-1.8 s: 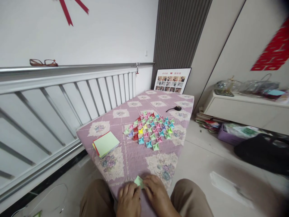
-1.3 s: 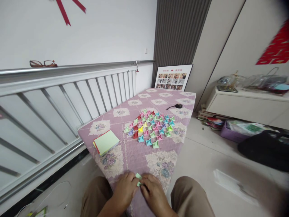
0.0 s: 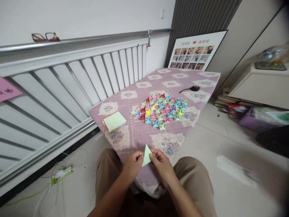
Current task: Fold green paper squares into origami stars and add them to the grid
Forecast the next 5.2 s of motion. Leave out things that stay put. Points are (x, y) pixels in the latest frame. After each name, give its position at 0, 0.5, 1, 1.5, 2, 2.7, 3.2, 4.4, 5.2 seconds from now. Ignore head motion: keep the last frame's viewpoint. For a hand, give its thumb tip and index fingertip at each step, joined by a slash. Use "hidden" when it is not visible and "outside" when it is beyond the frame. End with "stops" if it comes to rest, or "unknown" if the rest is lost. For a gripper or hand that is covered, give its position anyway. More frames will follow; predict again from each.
folded light green origami paper: (147, 156) (146, 158) (147, 154) (145, 156) (144, 159) (150, 180) (148, 173) (147, 165) (144, 162)
left hand: (144, 155)/(147, 158) (144, 159)/(146, 160) (143, 161)/(147, 162) (141, 163)/(144, 155) (140, 166)/(144, 157) (147, 179)/(144, 174) (147, 171)/(142, 169) (144, 167)/(143, 167) (146, 169)/(146, 166)
right hand: (150, 153)/(149, 151) (149, 156)/(150, 159) (147, 158)/(148, 159) (146, 161)/(144, 162) (144, 165)/(143, 166) (148, 179)/(151, 180) (150, 173)/(145, 175) (151, 166)/(148, 169) (149, 163)/(151, 168)

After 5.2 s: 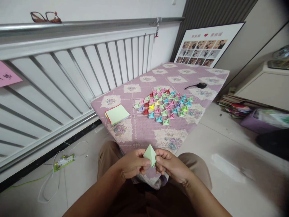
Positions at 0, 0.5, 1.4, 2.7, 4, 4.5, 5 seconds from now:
left hand: (152, 162)/(152, 159) (150, 167)/(150, 159) (150, 159)/(151, 156) (148, 163)/(149, 165) (142, 155)/(144, 155) (147, 169)/(150, 162) (149, 174)/(150, 162)
right hand: (155, 156)/(155, 161) (155, 157)/(158, 161) (155, 156)/(157, 159) (151, 149)/(154, 155) (146, 148)/(148, 152) (148, 148)/(149, 147) (147, 147)/(149, 146)

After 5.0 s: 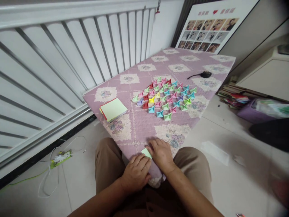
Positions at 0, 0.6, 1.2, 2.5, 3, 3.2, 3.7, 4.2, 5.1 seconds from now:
left hand: (151, 175)/(151, 161) (149, 172)/(152, 161) (150, 171)/(152, 161) (145, 151)/(144, 152) (144, 151)/(145, 151) (144, 151)/(143, 152) (142, 153)/(141, 154) (142, 156)/(142, 155) (143, 162)/(146, 155)
right hand: (148, 146)/(150, 144) (153, 151)/(155, 144) (150, 150)/(150, 146) (150, 151)/(152, 153) (151, 153)/(153, 155) (151, 154)/(153, 156) (152, 156)/(153, 159) (153, 158)/(151, 157) (154, 161)/(150, 154)

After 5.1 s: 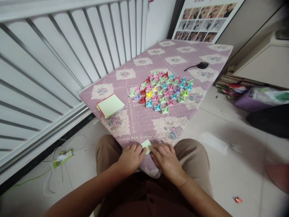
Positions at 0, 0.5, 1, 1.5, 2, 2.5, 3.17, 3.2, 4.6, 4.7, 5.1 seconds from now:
left hand: (142, 155)/(146, 149) (141, 155)/(144, 147) (141, 155)/(143, 147) (141, 156)/(142, 146) (143, 149)/(140, 147) (143, 147)/(142, 143) (144, 148)/(142, 148) (144, 148)/(143, 148) (140, 146)/(140, 149) (141, 146)/(140, 148) (141, 145)/(139, 146)
right hand: (153, 154)/(149, 147) (149, 159)/(146, 150) (149, 159)/(146, 149) (144, 159)/(145, 148) (149, 149)/(151, 150) (150, 146)/(151, 143) (149, 149)/(148, 148) (149, 148)/(148, 148) (151, 145)/(152, 148) stops

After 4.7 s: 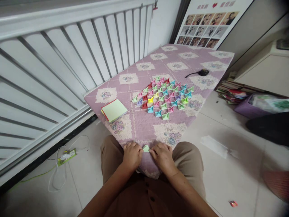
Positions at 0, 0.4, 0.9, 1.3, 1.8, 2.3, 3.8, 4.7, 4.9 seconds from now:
left hand: (141, 150)/(141, 152) (142, 149)/(140, 150) (142, 149)/(139, 149) (142, 149)/(140, 148) (145, 152)/(149, 150) (144, 151)/(148, 148) (148, 150)/(146, 148) (140, 149)/(146, 147) (140, 150)/(145, 147)
right hand: (151, 149)/(152, 152) (150, 148)/(153, 152) (150, 148)/(153, 152) (150, 148)/(153, 152) (150, 149)/(153, 152) (152, 148)/(156, 145) (155, 148)/(157, 138) (154, 149)/(153, 140) (151, 151)/(147, 148)

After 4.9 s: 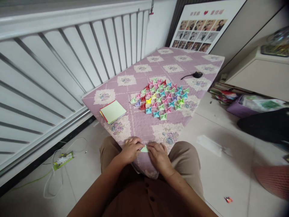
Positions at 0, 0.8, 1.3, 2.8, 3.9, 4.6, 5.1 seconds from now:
folded light green origami paper: (144, 149) (145, 146) (146, 146) (146, 142) (144, 148) stops
left hand: (139, 151)/(145, 147) (143, 148)/(146, 146) (143, 146)/(146, 147) (144, 144)/(147, 142) (141, 148)/(143, 147) (141, 150)/(143, 146) (140, 151)/(143, 147)
right hand: (150, 151)/(147, 148) (148, 148)/(148, 148) (149, 147)/(150, 148) (151, 143)/(147, 143) (147, 147)/(146, 148) (146, 149)/(143, 146) (145, 149)/(143, 147)

